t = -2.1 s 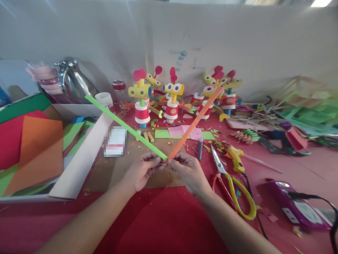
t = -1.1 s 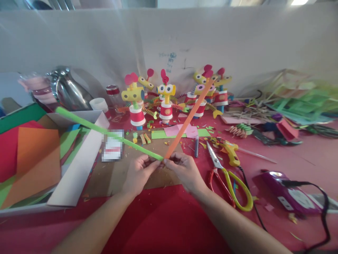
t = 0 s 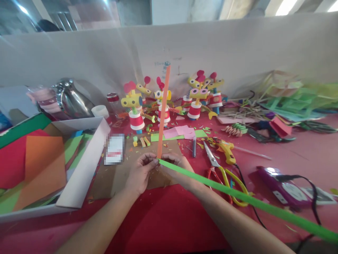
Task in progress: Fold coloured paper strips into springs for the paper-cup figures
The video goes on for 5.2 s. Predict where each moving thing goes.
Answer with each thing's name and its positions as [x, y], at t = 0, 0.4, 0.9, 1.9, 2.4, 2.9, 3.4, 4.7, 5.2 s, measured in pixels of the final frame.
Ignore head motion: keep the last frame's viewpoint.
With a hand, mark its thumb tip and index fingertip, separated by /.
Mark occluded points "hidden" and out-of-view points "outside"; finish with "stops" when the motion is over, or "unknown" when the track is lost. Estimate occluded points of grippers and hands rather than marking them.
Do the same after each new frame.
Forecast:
left hand: [160, 160]/[155, 157] [159, 159]/[156, 159] [159, 160]/[156, 161] [158, 159]/[157, 155] [159, 166]/[160, 166] [159, 161]/[160, 162] [159, 159]/[160, 160] [157, 164]/[156, 161] [161, 161]/[158, 162]
right hand: [159, 164]/[157, 163] [161, 162]/[159, 161] [162, 160]/[163, 163] [164, 161]/[162, 159] [166, 169]/[163, 164] [162, 164]/[161, 166] [162, 160]/[163, 163] stops

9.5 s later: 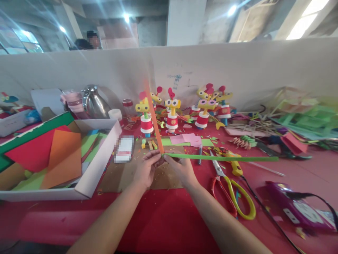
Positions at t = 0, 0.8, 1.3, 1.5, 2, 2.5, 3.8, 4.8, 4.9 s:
left hand: [163, 154]/[160, 151] [163, 156]/[160, 159] [164, 156]/[164, 158] [163, 155]/[163, 157] [162, 153]/[160, 153] [163, 153]/[162, 156] [164, 155]/[162, 155] [161, 152]/[159, 154] [157, 148]/[159, 153]
right hand: [164, 155]/[163, 153] [166, 154]/[165, 159] [168, 156]/[168, 161] [165, 156]/[164, 158] [168, 152]/[164, 154] [166, 154]/[162, 156] [166, 154]/[165, 156] [164, 156]/[161, 154] [165, 158]/[161, 153]

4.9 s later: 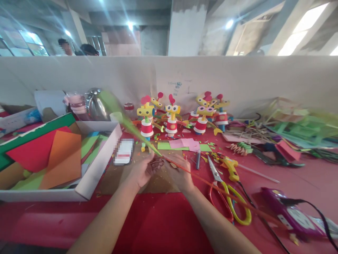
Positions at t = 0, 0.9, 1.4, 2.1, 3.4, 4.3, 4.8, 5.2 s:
green and orange paper strip spring: [162, 157] [161, 158] [165, 160] [165, 161] [166, 164] [164, 160] stops
yellow hot glue gun: [230, 167] [230, 167] [230, 167] [238, 159] [204, 168] [237, 162] [235, 164] [233, 166]
left hand: [157, 151]/[159, 157] [160, 160]/[160, 156] [164, 163]/[163, 158] [165, 162]/[163, 156] [165, 163]/[163, 155] [164, 161]/[154, 158] stops
right hand: [165, 161]/[161, 157] [178, 154]/[171, 149] [242, 164]/[236, 162] [226, 168]/[227, 164] [199, 177]/[200, 179] [229, 159]/[231, 162] [207, 159]/[206, 158] [166, 161]/[165, 161]

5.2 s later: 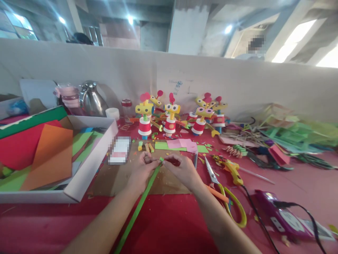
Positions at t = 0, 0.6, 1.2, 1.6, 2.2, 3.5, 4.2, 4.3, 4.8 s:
green and orange paper strip spring: [161, 161] [164, 164] [165, 166] [164, 168] [166, 167] [175, 160] [157, 154] [156, 153] [147, 145]
left hand: [162, 160]/[150, 158] [165, 165]/[163, 164] [166, 165]/[165, 165] [165, 165]/[164, 167] [168, 165]/[166, 166] [164, 160]/[164, 165] [158, 159]/[155, 156] [156, 158]/[153, 155] [150, 150]/[147, 149]
right hand: [164, 161]/[163, 162] [168, 164]/[166, 167] [168, 166]/[166, 168] [168, 167]/[166, 169] [170, 167]/[167, 170] [175, 160]/[174, 161] [169, 163]/[171, 150] [171, 163]/[174, 150] [171, 174]/[165, 170]

